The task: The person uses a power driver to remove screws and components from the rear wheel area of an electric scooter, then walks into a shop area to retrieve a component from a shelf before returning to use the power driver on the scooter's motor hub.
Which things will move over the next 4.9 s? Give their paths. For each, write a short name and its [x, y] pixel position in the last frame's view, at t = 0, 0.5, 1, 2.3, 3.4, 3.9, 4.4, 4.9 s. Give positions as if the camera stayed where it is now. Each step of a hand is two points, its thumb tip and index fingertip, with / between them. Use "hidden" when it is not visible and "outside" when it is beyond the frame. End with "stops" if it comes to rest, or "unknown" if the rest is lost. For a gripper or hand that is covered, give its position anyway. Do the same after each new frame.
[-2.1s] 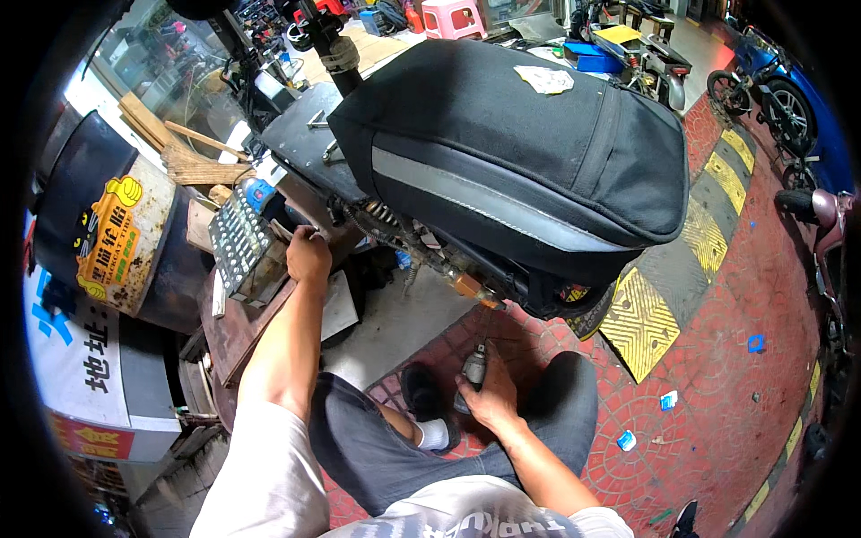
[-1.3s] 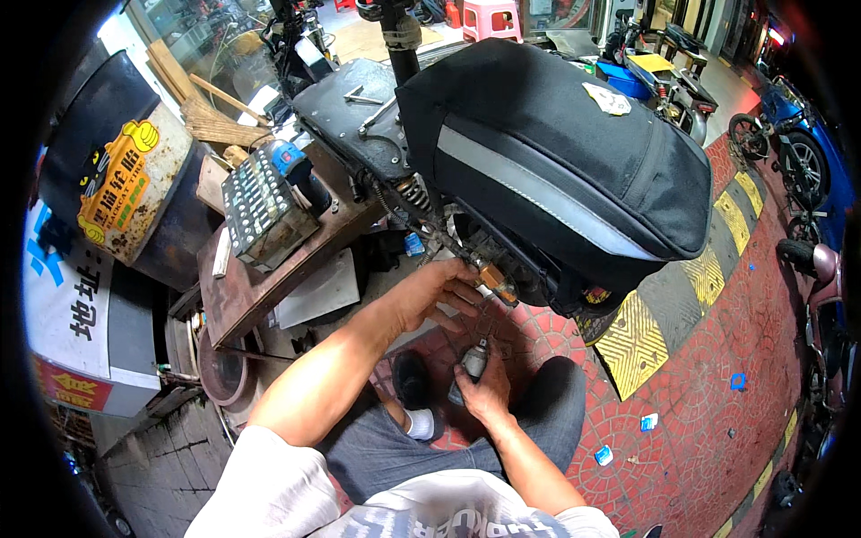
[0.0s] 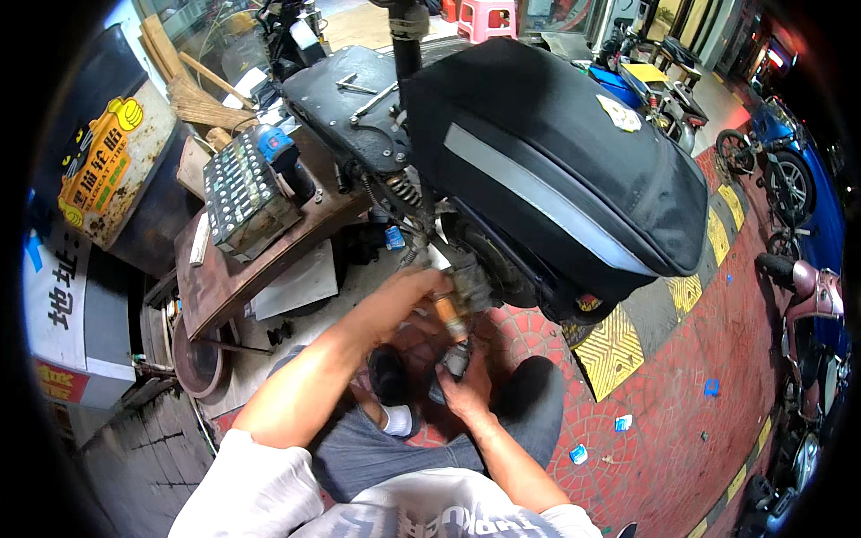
brass brake caliper with orange fitting: [455, 299] [421, 289] [448, 294] [384, 160] [380, 161] [392, 179] [382, 198] [367, 162]
left hand: [446, 279]/[453, 291] [412, 308]/[393, 295] [452, 331]/[426, 270] [404, 172]/[426, 205] [415, 162]/[423, 187] [443, 216]/[444, 253] [419, 226]/[331, 151] [399, 173]/[347, 151]

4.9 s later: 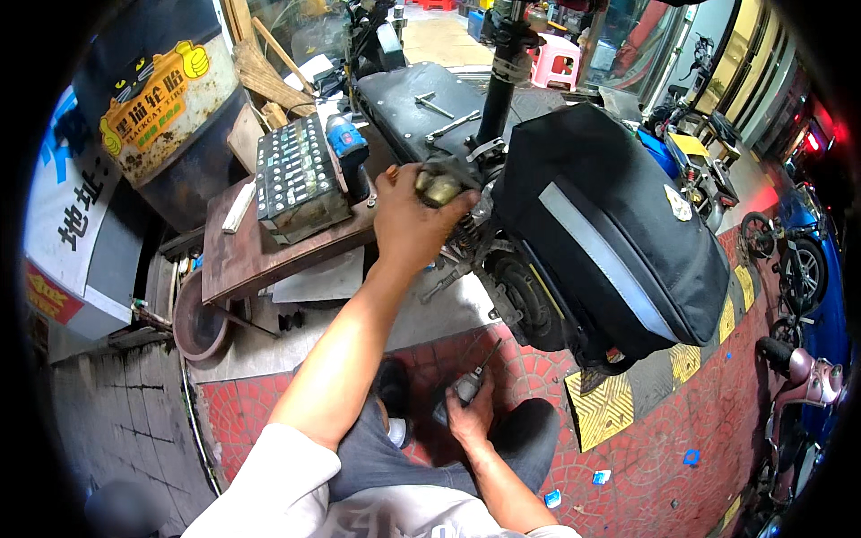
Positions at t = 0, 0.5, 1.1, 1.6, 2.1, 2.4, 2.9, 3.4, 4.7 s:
blue and grey cordless impact driver: [465, 387] [465, 389] [460, 399] [459, 401] [428, 403] [428, 405] [441, 407] [439, 408] [414, 390]
brass brake caliper with orange fitting: [441, 184] [472, 183] stops
long thin driver bit: [491, 354] [491, 355] [488, 355] [492, 346] [425, 299] [396, 260] [423, 97] [413, 115] hidden
dark deep socket: [398, 186] [398, 186] [398, 186] [398, 186] [398, 186] [398, 186] [398, 186] [394, 185] [412, 315]
left hand: [470, 203]/[425, 168] [469, 195]/[453, 148] [458, 284]/[456, 288] [492, 357]/[482, 358] [420, 321]/[408, 328] [394, 279]/[386, 286] [424, 107]/[414, 125] [395, 197]/[384, 196] [421, 290]/[423, 306]
right hand: [450, 392]/[487, 368] [448, 392]/[483, 370] [479, 387]/[495, 374] [433, 404]/[453, 389] [420, 409]/[428, 396] [418, 414]/[426, 402] [428, 415]/[434, 405] [427, 412]/[434, 403] [393, 401]/[405, 379]

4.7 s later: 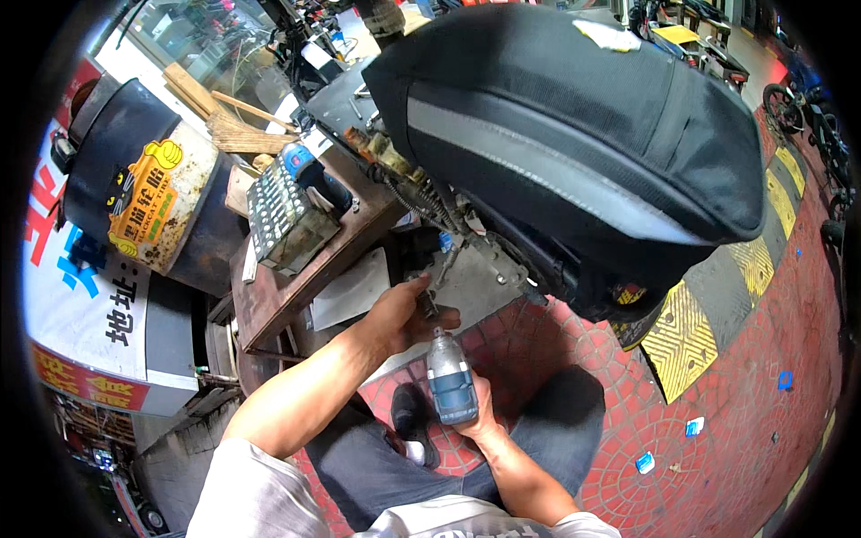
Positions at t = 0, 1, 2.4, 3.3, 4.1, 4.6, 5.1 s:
blue and grey cordless impact driver: [451, 381] [470, 368] [453, 336] [450, 345] [455, 361] [466, 369] [464, 366]
dark deep socket: [428, 304] [509, 309] [506, 287] [503, 290] [507, 307] [513, 315] [510, 316]
left hand: [428, 275]/[438, 291] [514, 298]/[514, 311] [507, 284]/[520, 299] [503, 272]/[519, 284] [513, 260]/[526, 266] [523, 261]/[538, 275] [522, 259]/[535, 270]
right hand: [431, 397]/[439, 372] [450, 379]/[460, 368] [437, 342]/[453, 325] [426, 353]/[463, 328] [437, 368]/[465, 345] [442, 370]/[459, 362] [446, 372]/[457, 360]

